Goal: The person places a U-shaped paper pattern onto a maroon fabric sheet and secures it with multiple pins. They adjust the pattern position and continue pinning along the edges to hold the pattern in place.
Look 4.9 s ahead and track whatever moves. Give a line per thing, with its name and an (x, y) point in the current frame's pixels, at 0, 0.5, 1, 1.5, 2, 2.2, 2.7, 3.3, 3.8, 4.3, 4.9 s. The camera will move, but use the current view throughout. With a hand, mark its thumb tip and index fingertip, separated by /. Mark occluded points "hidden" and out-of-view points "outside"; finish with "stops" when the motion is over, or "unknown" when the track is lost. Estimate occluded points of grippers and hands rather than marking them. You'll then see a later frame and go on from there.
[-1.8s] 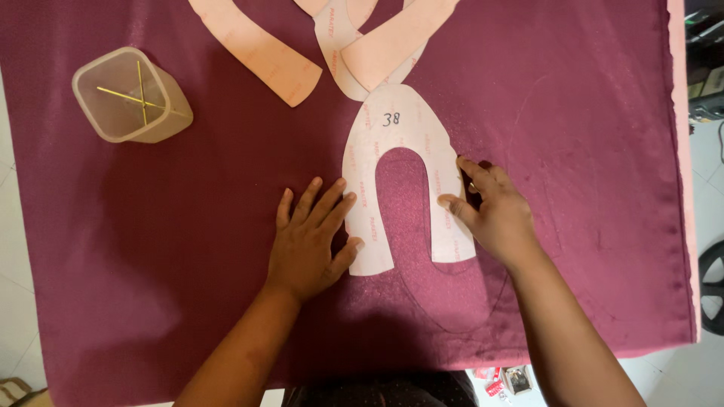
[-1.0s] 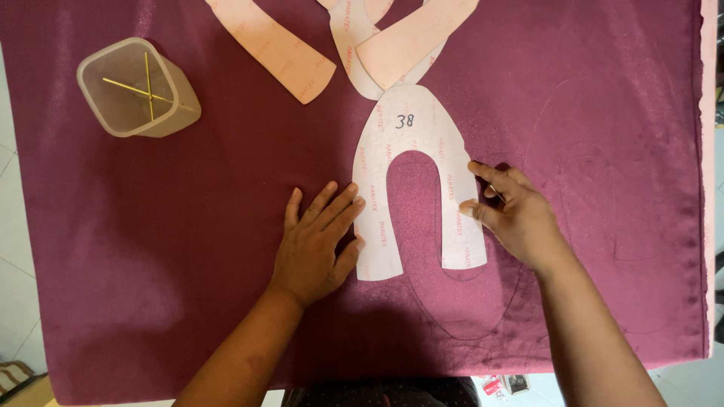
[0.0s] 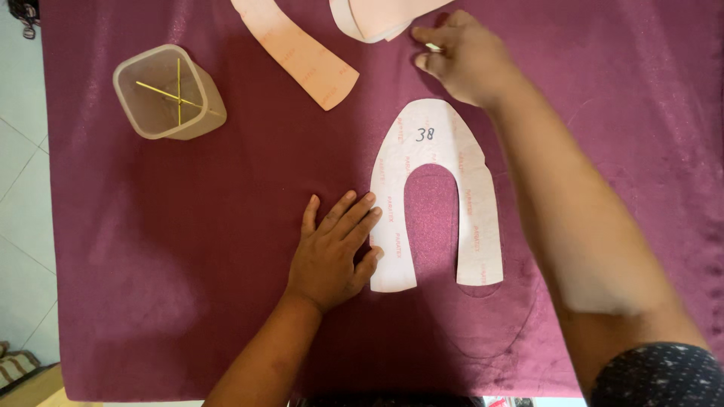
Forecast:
thin yellow pen refill: (433, 47) (518, 245) (519, 256) (516, 259) (519, 258) (520, 258) (521, 251) (528, 244) (511, 290) (496, 330) (499, 323)
left hand: (378, 250)/(376, 212) (376, 247)/(375, 207) (373, 242)/(374, 202) (372, 239)/(374, 201) (374, 240)/(375, 201) (376, 241)/(375, 201) (373, 235)/(377, 201) (375, 359)/(392, 324) (345, 354)/(353, 330) (360, 336)/(367, 301) (375, 282)/(381, 250)
right hand: (418, 56)/(417, 25) (495, 248)/(506, 222) (508, 263)/(494, 233) (487, 284)/(492, 233) (489, 279)/(494, 230) (490, 279)/(495, 230) (495, 276)/(500, 231) (490, 261)/(500, 214) (493, 258)/(517, 232) (476, 332)/(488, 316) (471, 327)/(494, 315)

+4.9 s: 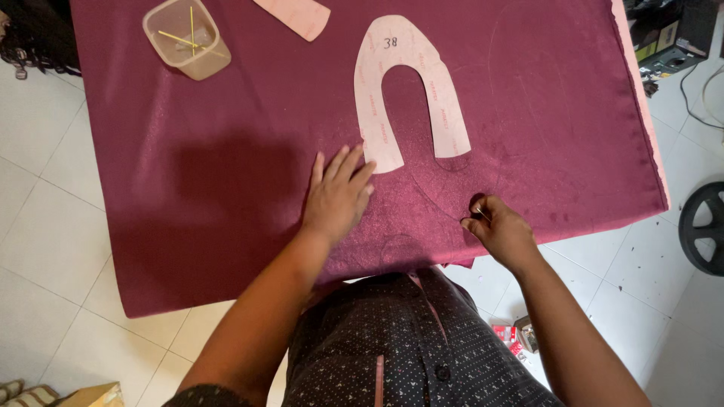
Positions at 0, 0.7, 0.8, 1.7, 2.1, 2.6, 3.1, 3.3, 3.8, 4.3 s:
thin yellow pen refill: (484, 215) (462, 130) (463, 131) (505, 138) (504, 141) (486, 147) (501, 146) (495, 147) (476, 157) (475, 158)
left hand: (373, 185)/(374, 160) (379, 132)/(359, 127) (377, 141)/(360, 125) (370, 161)/(348, 132) stops
right hand: (462, 223)/(479, 212) (438, 144)/(472, 118) (439, 145)/(472, 119) (499, 139)/(493, 129) (487, 147)/(488, 137) (462, 159)/(474, 144) (491, 146)/(485, 138) (480, 150)/(480, 141) (465, 159)/(466, 143) (464, 161)/(465, 143)

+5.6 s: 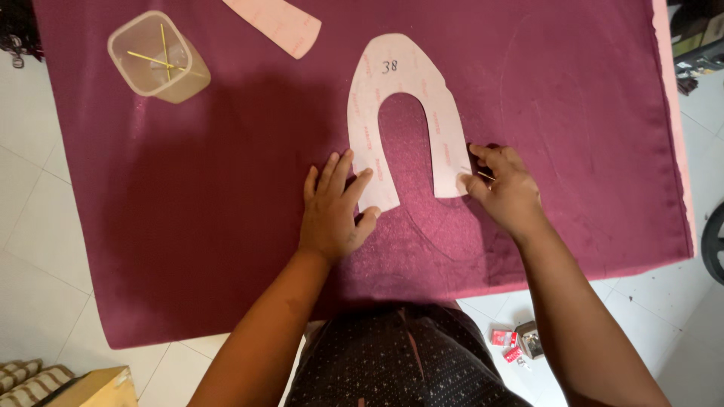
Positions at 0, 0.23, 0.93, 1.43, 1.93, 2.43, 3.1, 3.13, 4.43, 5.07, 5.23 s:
thin yellow pen refill: (482, 174) (478, 168) (480, 170) (480, 167) (488, 160) (486, 161) (490, 158) (489, 158) (490, 163) stops
left hand: (374, 213)/(365, 172) (375, 215)/(358, 170) (375, 217)/(357, 171) (374, 216)/(358, 171) (371, 215)/(357, 172) (373, 216)/(357, 172) (373, 215)/(356, 172) (373, 216)/(356, 172) (364, 203)/(356, 169) (376, 209)/(361, 170) (375, 209)/(361, 169)
right hand: (462, 180)/(473, 149) (452, 184)/(466, 141) (453, 184)/(463, 141) (470, 173)/(463, 144) (477, 169)/(462, 141) (458, 189)/(460, 138) (472, 171)/(467, 139) (470, 174)/(467, 141) (464, 182)/(464, 139) stops

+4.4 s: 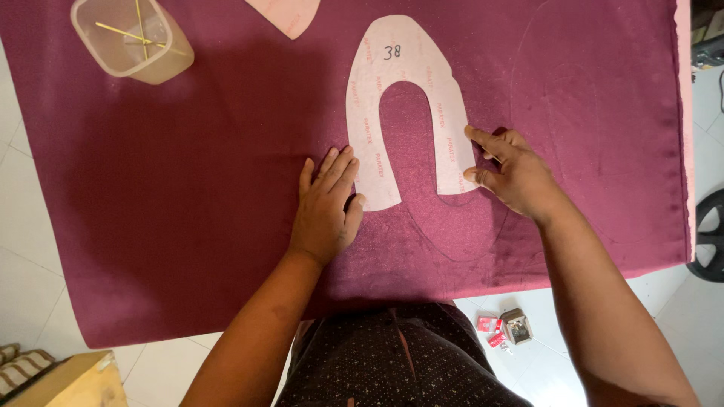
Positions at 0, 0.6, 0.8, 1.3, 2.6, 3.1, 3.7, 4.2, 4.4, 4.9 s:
thin yellow pen refill: (493, 159) (494, 163) (494, 164) (492, 164) hidden (360, 202) (360, 190) (359, 175) stops
left hand: (361, 199)/(354, 162) (373, 205)/(358, 163) (373, 205)/(359, 162) (373, 204)/(359, 161) (452, 182)/(427, 129) (445, 162)/(445, 107) (431, 166)/(426, 119) (370, 151)/(380, 107) (377, 164)/(400, 129) (363, 147)/(395, 117)
right hand: (466, 178)/(467, 132) (466, 178)/(469, 131) (465, 179)/(468, 131) (464, 178)/(468, 132) (415, 134)/(410, 130) (349, 196)/(348, 190) (358, 196)/(352, 190) (355, 177)/(348, 173) (349, 176)/(345, 169) (340, 165)/(338, 161)

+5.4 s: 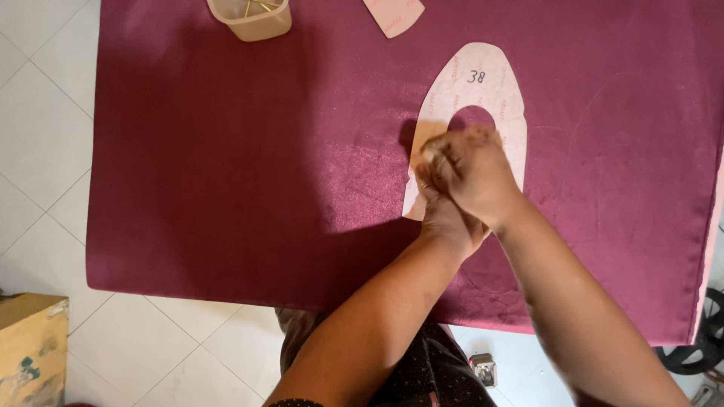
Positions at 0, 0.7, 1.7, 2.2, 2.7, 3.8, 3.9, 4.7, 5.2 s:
thin yellow pen refill: (424, 151) (424, 131) (472, 42) (471, 41) (505, 43) (528, 123) (530, 144) (529, 167) (522, 225)
left hand: (463, 203)/(474, 151) (505, 210)/(491, 150) (445, 145)/(451, 87) (451, 138)/(461, 71) (444, 151)/(491, 79) (500, 159)/(497, 83) (501, 161)/(497, 84) (492, 185)/(490, 87) (488, 185)/(485, 91)
right hand: (409, 141)/(405, 138) (415, 113)/(412, 116) (452, 20)/(455, 17) (469, 5)/(474, 2) (499, 20)/(505, 18) (536, 121)/(535, 119) (539, 130)/(537, 128) (541, 171)/(534, 170) (531, 230)/(530, 225)

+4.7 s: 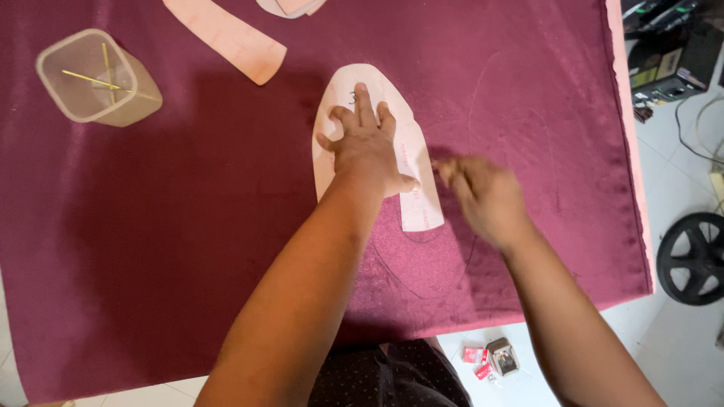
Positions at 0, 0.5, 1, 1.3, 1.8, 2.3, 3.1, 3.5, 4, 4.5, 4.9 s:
thin yellow pen refill: (439, 166) (454, 221) (426, 232) (446, 226) (416, 232) (447, 227) (418, 233) (417, 215) (411, 176) (404, 140) (410, 138)
left hand: (413, 191)/(383, 99) (411, 191)/(382, 103) (410, 191)/(382, 102) (412, 190)/(383, 102) (414, 191)/(383, 101) (414, 188)/(383, 100) (415, 186)/(384, 100) (416, 186)/(385, 100) (385, 157)/(383, 102) (350, 125)/(365, 106) (345, 127)/(358, 109)
right hand: (449, 167)/(445, 167) (461, 225)/(462, 219) (438, 240)/(440, 234) (449, 232)/(452, 228) (429, 242)/(429, 239) (447, 233)/(453, 230) (420, 238)/(424, 233) (419, 222)/(422, 219) (417, 188)/(421, 184) (411, 148)/(419, 146) (409, 143)/(418, 140)

